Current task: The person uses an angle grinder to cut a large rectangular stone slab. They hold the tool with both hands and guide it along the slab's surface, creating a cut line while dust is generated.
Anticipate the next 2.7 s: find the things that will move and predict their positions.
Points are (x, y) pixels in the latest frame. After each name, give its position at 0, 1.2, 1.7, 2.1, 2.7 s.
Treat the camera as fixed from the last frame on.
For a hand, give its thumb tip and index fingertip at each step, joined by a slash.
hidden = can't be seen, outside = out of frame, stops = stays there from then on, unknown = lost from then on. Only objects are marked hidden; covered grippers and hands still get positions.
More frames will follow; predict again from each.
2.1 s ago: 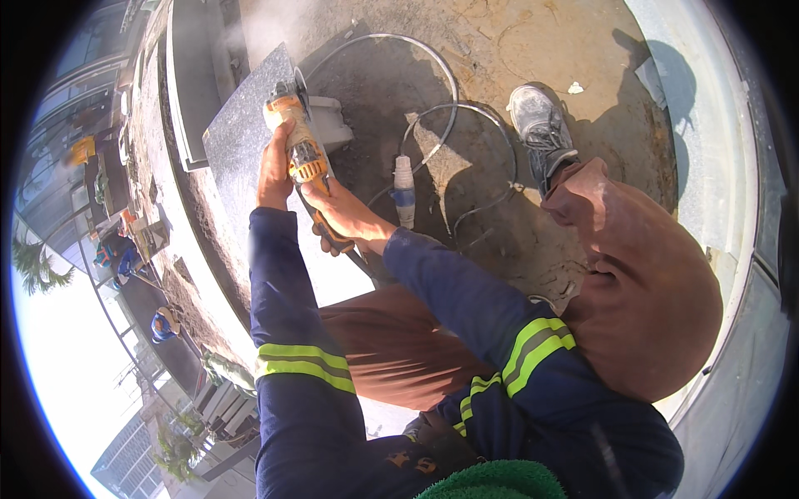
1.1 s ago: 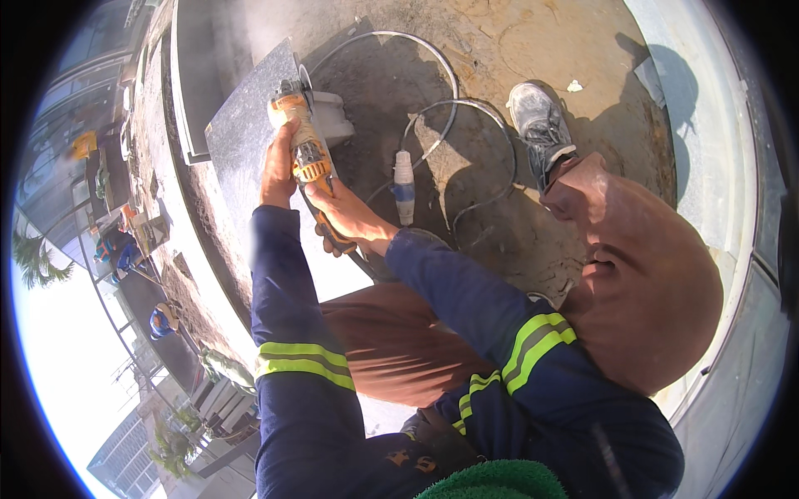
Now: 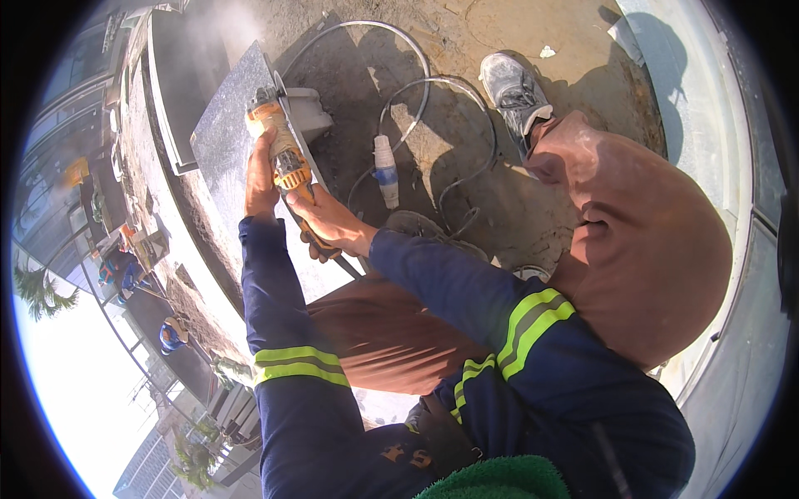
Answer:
orange angle grinder: (287, 163) (284, 156) (302, 159) (254, 201) (290, 350)
left hand: (271, 130)/(284, 130) (266, 126)/(279, 127) (279, 134)/(291, 131) (208, 196)/(225, 152) (274, 369)/(265, 344)
right hand: (290, 193)/(299, 204) (288, 186)/(298, 196) (301, 195)/(312, 195) (285, 248)/(299, 216) (309, 332)/(337, 337)

